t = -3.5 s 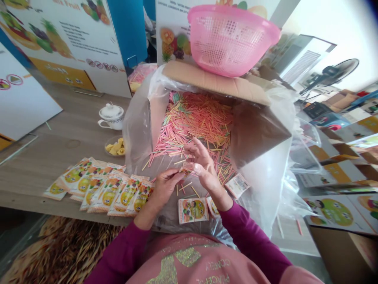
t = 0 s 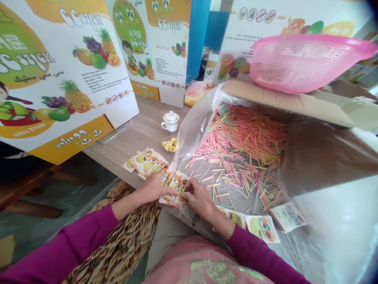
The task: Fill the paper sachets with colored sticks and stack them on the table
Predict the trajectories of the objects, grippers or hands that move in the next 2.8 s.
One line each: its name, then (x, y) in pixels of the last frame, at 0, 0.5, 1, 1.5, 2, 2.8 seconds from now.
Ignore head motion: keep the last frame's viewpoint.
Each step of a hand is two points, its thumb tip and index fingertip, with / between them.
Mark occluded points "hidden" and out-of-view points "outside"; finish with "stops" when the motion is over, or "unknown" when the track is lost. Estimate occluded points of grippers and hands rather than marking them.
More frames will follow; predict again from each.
larger bunch of filled sachets: (174, 186) (171, 190) (182, 187) (184, 190) (180, 188) (187, 189)
left hand: (174, 190)/(168, 170) (171, 196)/(161, 178) (184, 197)/(178, 177) (185, 203)/(175, 174) (184, 201)/(175, 173) (185, 198)/(185, 172)
right hand: (184, 196)/(187, 192) (177, 200)/(178, 179) (185, 197)/(191, 186) (186, 206)/(183, 173) (181, 205)/(180, 179) (186, 199)/(179, 189)

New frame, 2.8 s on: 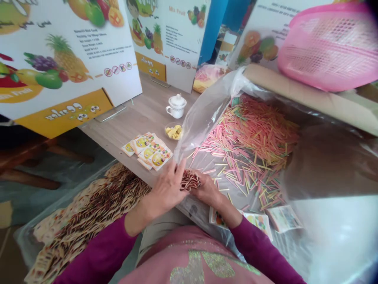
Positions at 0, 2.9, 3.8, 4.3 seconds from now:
left hand: (186, 188)/(189, 163) (136, 140)/(133, 140) (135, 144)/(135, 141) (156, 143)/(146, 149)
right hand: (186, 189)/(181, 178) (161, 165)/(161, 166) (161, 166)/(158, 166) unknown

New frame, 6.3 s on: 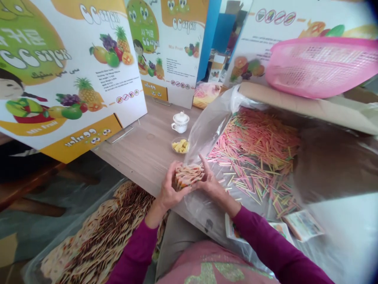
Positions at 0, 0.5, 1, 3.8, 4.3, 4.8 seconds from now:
left hand: (189, 185)/(176, 161) (190, 189)/(187, 169) (187, 188)/(187, 162) (178, 141)/(178, 143) (183, 141)/(180, 136) (224, 168)/(234, 172)
right hand: (191, 186)/(191, 156) (188, 190)/(184, 180) (187, 189)/(184, 180) (224, 184)/(221, 184) (255, 168)/(249, 168) (359, 199)/(338, 195)

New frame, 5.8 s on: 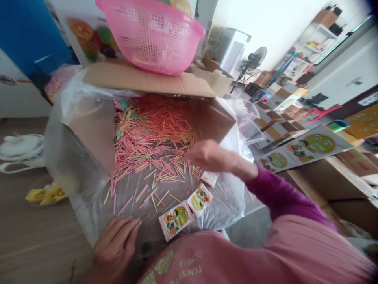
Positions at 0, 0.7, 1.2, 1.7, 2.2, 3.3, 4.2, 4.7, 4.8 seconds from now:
stack of empty white-backed sachets: (210, 177) (210, 177) (213, 185) (176, 188) (115, 237) (132, 189) (147, 190) (163, 201) (176, 181)
left hand: (134, 224)/(140, 224) (147, 215)/(152, 214) (146, 216)/(151, 215) (150, 213)/(148, 204) (125, 239)/(129, 241) (85, 231)/(92, 233) (77, 241)/(87, 233) (150, 235)/(153, 234) (137, 234)/(143, 232)
right hand: (192, 144)/(188, 147) (211, 180)/(209, 172) (218, 185)/(212, 179) (178, 181)/(178, 175) (122, 232)/(124, 224) (148, 177)/(148, 179) (154, 186)/(156, 185) (166, 203)/(172, 197) (173, 178)/(179, 178)

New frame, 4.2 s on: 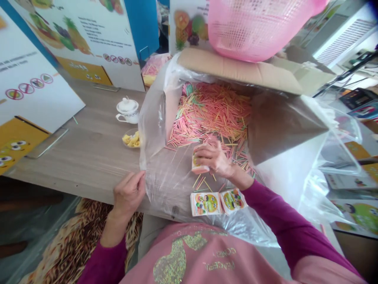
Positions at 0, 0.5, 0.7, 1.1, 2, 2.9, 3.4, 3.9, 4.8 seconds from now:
stack of empty white-backed sachets: (200, 160) (204, 174) (221, 162) (192, 160) (182, 169) (197, 172) (181, 174) (176, 159) (176, 155)
left hand: (142, 175)/(147, 173) (185, 199)/(187, 199) (175, 192)/(179, 194) (173, 183)/(174, 178) (176, 175)/(177, 178) unknown
right hand: (195, 164)/(196, 164) (200, 183)/(206, 181) (213, 165)/(217, 168) (195, 161)/(191, 161) (183, 177)/(185, 167) (203, 177)/(204, 171) (190, 180)/(189, 166) (201, 168)/(197, 161) (210, 137)/(206, 135)

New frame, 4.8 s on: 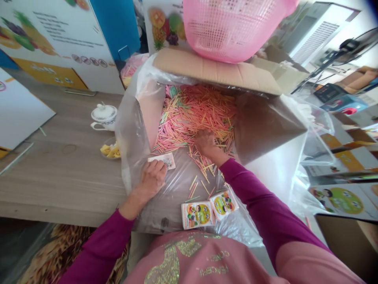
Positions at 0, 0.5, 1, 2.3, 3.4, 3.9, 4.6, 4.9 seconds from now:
handful of colored sticks: hidden (207, 137) (220, 135) hidden (201, 160) (194, 163) (195, 159) (192, 164)
left hand: (161, 173)/(167, 171) (161, 165)/(166, 167) (162, 165)/(163, 169) (185, 169)/(181, 167) (180, 172)/(177, 169) (183, 175)/(181, 171) (182, 175)/(179, 176) (181, 173)/(176, 176)
right hand: (199, 141)/(195, 138) (205, 137)/(204, 134) (210, 129)/(200, 128) unknown

